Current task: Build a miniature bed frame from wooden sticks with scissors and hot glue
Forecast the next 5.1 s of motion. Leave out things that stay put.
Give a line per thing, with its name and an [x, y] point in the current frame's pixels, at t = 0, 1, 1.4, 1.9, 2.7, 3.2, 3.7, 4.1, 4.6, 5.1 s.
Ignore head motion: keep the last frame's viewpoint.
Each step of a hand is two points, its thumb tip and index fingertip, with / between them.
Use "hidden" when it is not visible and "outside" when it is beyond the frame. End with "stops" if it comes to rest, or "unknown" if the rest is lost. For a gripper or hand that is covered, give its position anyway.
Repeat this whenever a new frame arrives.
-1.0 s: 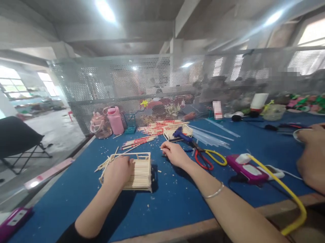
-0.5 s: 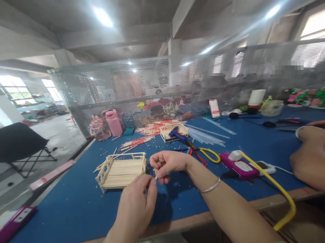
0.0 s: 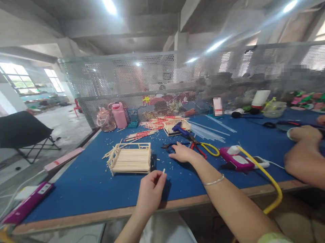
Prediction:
scissors with red and yellow handles: [201, 146] [201, 146] [196, 147] [201, 150] [200, 179] [183, 192] [186, 195] [186, 190] [184, 188] [184, 187]
left hand: [165, 172]/[166, 180] [166, 175]/[169, 180] [166, 175]/[169, 180] [166, 177]/[169, 185] [162, 175]/[167, 182] [162, 173]/[165, 183] [160, 173]/[163, 185] [161, 175]/[163, 186] [162, 175]/[163, 189] [163, 174]/[166, 185]
right hand: [169, 155]/[171, 148] [195, 177]/[188, 174] [200, 151]/[201, 145] [205, 156]/[205, 147] [189, 181]/[186, 166] [170, 198]/[171, 184] [174, 201]/[172, 181] [178, 198]/[180, 179] [186, 193]/[181, 191] [185, 192]/[183, 192]

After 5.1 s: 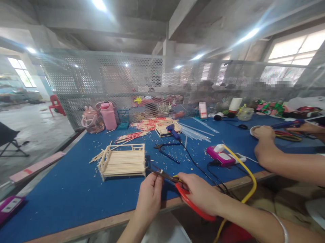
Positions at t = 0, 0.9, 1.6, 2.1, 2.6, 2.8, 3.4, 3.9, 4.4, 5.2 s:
miniature wooden stick bed frame: [123, 162] [123, 162] [123, 162] [123, 162] [123, 162] [123, 162] [129, 163] [137, 164] stops
scissors with red and yellow handles: [181, 186] [181, 190] [175, 164] [178, 162] [176, 167] stops
short wooden stick piece: [161, 172] [162, 173] [163, 177] [166, 171] [140, 145] [139, 147] [148, 140] [146, 139] [148, 135] hidden
left hand: [161, 174]/[164, 186] [162, 173]/[168, 180] [162, 179]/[166, 183] [165, 173]/[165, 176] [141, 147]/[140, 151] [140, 149]/[140, 151] [134, 150]/[141, 146] [144, 145]/[147, 134] [145, 129]/[147, 129] [145, 139]/[145, 140]
right hand: [182, 191]/[180, 192] [184, 192]/[184, 192] [164, 164]/[177, 168] [170, 161]/[182, 162] [139, 147]/[140, 149] [138, 148]/[140, 150] [147, 140]/[150, 142] [146, 139]/[147, 142] [152, 135]/[151, 131] [143, 143]/[140, 143]

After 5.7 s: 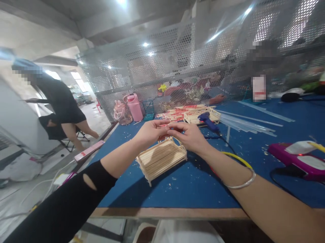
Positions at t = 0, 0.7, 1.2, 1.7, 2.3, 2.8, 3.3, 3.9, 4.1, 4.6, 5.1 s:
left hand: [171, 128]/[171, 123] [163, 144]/[165, 124] [158, 141]/[160, 122] [160, 144]/[165, 126] [163, 142]/[167, 127] [164, 141]/[169, 127] [163, 141]/[169, 127] [160, 140]/[166, 124] [161, 139]/[166, 124] [161, 139]/[167, 125] [162, 141]/[166, 126]
right hand: [167, 131]/[164, 129] [166, 137]/[166, 138] [166, 135]/[165, 137] [163, 140]/[162, 144] [165, 136]/[166, 139] [166, 135]/[167, 138] [167, 136]/[168, 139] [172, 132]/[173, 137] [171, 134]/[172, 140] [169, 134]/[173, 142] [174, 129]/[174, 138]

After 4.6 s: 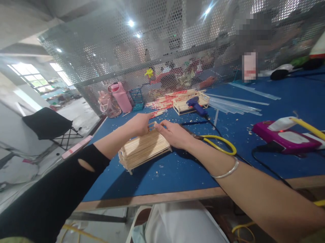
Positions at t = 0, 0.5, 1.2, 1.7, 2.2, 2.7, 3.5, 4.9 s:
miniature wooden stick bed frame: [145, 147] [145, 147] [145, 146] [145, 146] [146, 146] [145, 146] [145, 148] [150, 154]
scissors with red and yellow handles: [209, 142] [209, 142] [209, 142] [209, 142] [209, 142] [209, 142] [209, 142] [200, 148]
left hand: [147, 130]/[153, 114] [148, 132]/[152, 116] [149, 132]/[152, 115] [148, 131]/[152, 115] [147, 132]/[151, 116] [148, 133]/[150, 113] [126, 140]/[132, 137] [122, 136]/[121, 135]
right hand: [152, 124]/[158, 132] [156, 118]/[160, 128] [163, 112]/[164, 125] [161, 115]/[166, 128] [160, 116]/[165, 129] [163, 113]/[167, 126] [172, 142]/[169, 146] [188, 144]/[193, 146]

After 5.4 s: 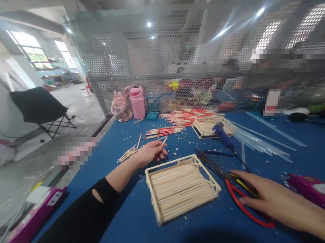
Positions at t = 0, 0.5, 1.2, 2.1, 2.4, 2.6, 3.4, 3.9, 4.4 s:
scissors with red and yellow handles: [234, 186] [220, 172] [200, 151] [199, 145] [210, 160] [211, 156] [199, 148] [196, 150] [197, 151]
thin wooden stick: [164, 142] [173, 144] [175, 144] [176, 149] [169, 144] [173, 142] [177, 141] [177, 140] [179, 142]
left hand: [166, 146]/[165, 147] [176, 148]/[173, 151] [179, 149]/[178, 152] [181, 151]/[179, 154] [174, 143]/[170, 144] [175, 140]/[169, 140] [176, 143]/[177, 154] [179, 146]/[178, 155] [179, 150]/[178, 156]

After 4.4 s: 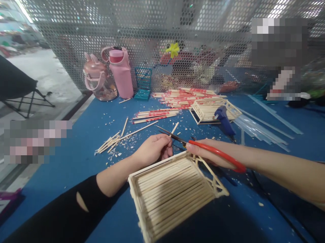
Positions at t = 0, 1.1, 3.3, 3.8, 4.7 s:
scissors with red and yellow handles: [199, 148] [214, 152] [244, 181] stops
thin wooden stick: [174, 130] [168, 130] outside outside outside
left hand: [173, 141]/[170, 149] [165, 139]/[165, 144] outside outside outside/[216, 220]
right hand: [182, 148]/[197, 162] [197, 145]/[219, 164] outside [300, 208]/[279, 213] outside

